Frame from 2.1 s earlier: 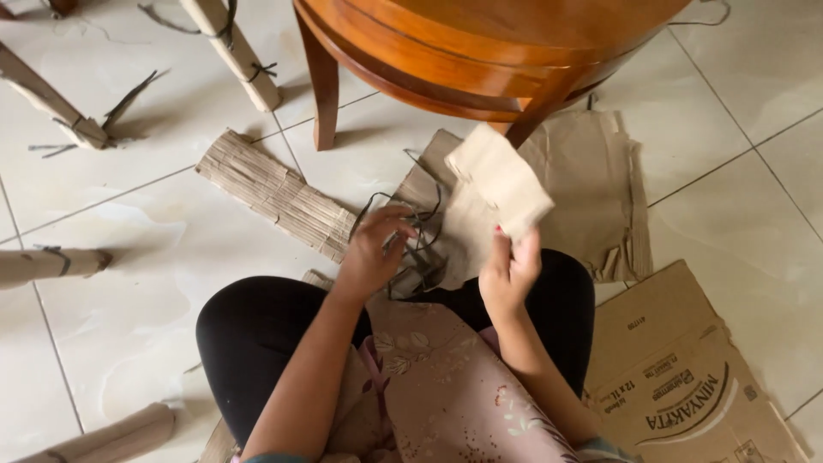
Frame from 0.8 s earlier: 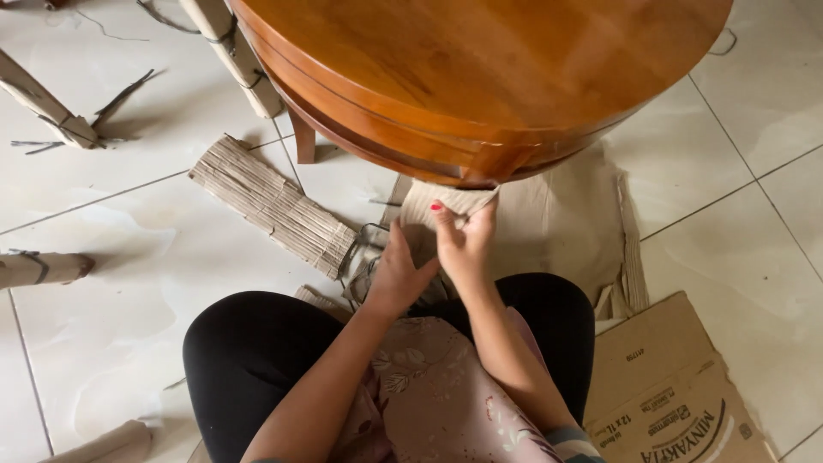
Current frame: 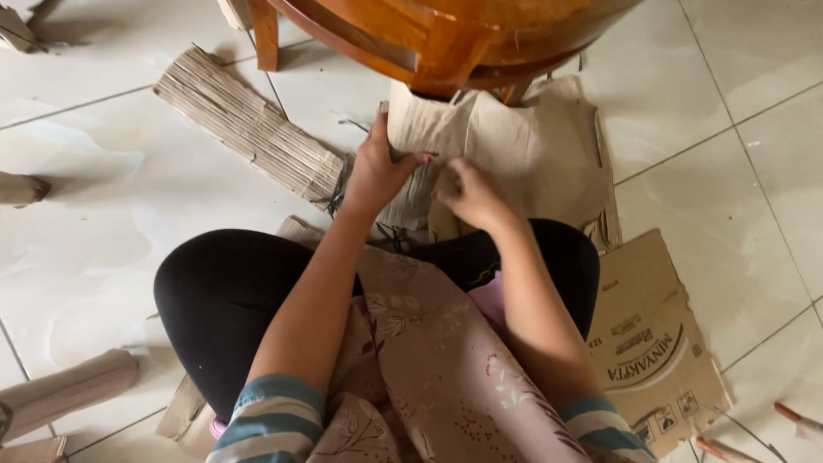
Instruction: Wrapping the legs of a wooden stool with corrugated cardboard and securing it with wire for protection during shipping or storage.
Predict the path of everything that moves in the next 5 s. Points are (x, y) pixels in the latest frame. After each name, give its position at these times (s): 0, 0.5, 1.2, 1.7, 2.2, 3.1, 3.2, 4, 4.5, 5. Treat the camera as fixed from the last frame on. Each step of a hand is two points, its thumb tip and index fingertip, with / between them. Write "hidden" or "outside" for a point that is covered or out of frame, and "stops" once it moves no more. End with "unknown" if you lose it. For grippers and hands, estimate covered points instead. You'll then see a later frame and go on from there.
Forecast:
pale corrugated cardboard piece: (418, 139) (428, 168) (417, 185) (412, 172) (379, 198) (342, 207) (334, 205) (281, 197) stops
dark tie string with flared end: hidden hidden hidden (499, 151) (465, 172) (386, 139) (381, 139) (437, 169) (446, 192) (428, 186)
left hand: (433, 158)/(397, 117) (421, 181)/(408, 130) (413, 197)/(406, 145) (422, 189)/(396, 133) (423, 195)/(408, 137) (382, 140)/(393, 133) (373, 140)/(383, 131) (417, 168)/(420, 162) (442, 185)/(447, 174) (417, 174)/(432, 170)
right hand: (434, 196)/(446, 167) (453, 246)/(455, 239) (431, 249)/(436, 247) (494, 177)/(494, 181) (454, 166)/(456, 151) (413, 163)/(456, 119) (407, 158)/(451, 121) (451, 178)/(454, 164) (419, 217)/(408, 222) (438, 189)/(441, 175)

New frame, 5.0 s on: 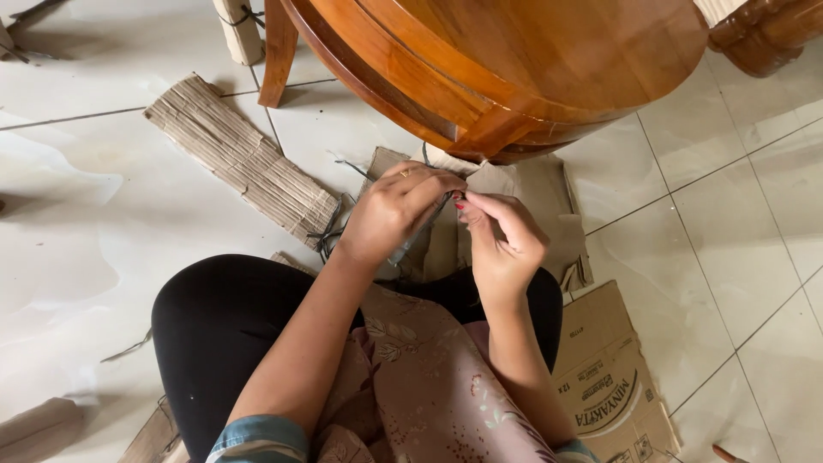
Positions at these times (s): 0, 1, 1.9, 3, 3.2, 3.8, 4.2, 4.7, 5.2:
dark tie string with flared end: (457, 197) (450, 186) (432, 190) (465, 171) (460, 178) (442, 191) (444, 177) (445, 175) (454, 177)
left hand: (454, 185)/(462, 184) (434, 190)/(446, 212) (393, 150)/(411, 166) (449, 155)/(449, 137) (460, 171)/(449, 166) (453, 182)/(446, 195) (446, 181)/(437, 192) (443, 176)/(439, 184) (450, 166)/(452, 172)
right hand: (461, 201)/(465, 190) (467, 203)/(453, 205) (466, 226)/(463, 248) (499, 202)/(496, 228) (461, 220)/(468, 241) (446, 200)/(448, 195) (462, 187)/(460, 187) (450, 189)/(454, 186) (476, 194)/(492, 180)

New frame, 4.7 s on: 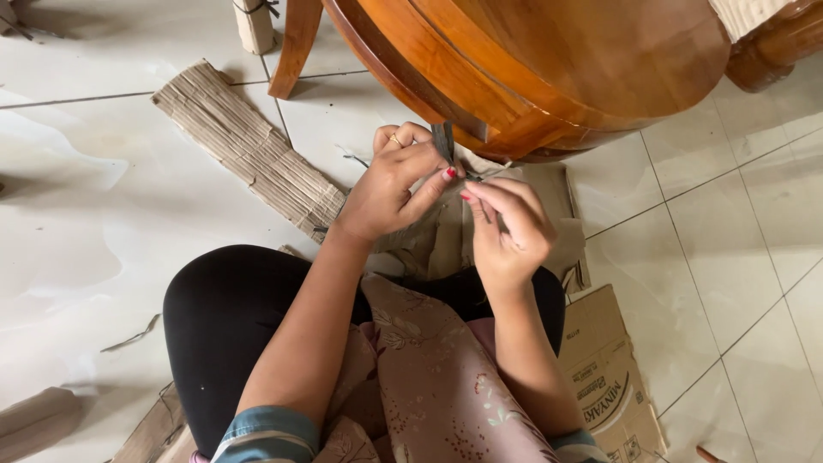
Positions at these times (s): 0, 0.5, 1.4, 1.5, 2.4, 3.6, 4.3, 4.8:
dark tie string with flared end: (463, 174) (471, 176) (444, 166) (444, 166) (442, 168) (471, 185) stops
thin dark tie string: hidden hidden hidden hidden hidden (360, 228) (449, 233) (439, 233)
left hand: (454, 173)/(448, 180) (460, 162)/(461, 169) (441, 171)/(426, 163) (440, 168)/(423, 162) (432, 173)/(403, 171) (410, 359)/(398, 347) (437, 308)/(403, 304) (429, 207)/(433, 214)
right hand: (460, 186)/(464, 183) (486, 192)/(503, 178) (456, 172)/(448, 171) (453, 173)/(446, 173) (452, 178)/(450, 178) (362, 257)/(348, 233) (463, 250)/(458, 233) (457, 255)/(454, 243)

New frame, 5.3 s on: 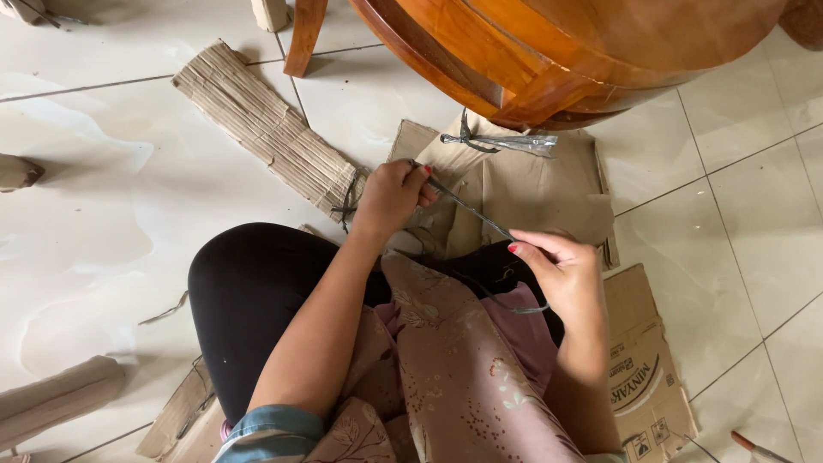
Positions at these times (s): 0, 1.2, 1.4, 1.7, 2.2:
thin dark tie string: (478, 215) (490, 180) (478, 178) (430, 156) (458, 182)
left hand: (425, 170)/(432, 192) (422, 122)/(430, 148) (411, 116)/(414, 128) (386, 126)/(390, 110) (385, 180)/(400, 183)
right hand: (511, 246)/(512, 232) (494, 163)/(489, 155) (486, 179)/(478, 166) (483, 182)/(476, 175) (468, 193)/(462, 187)

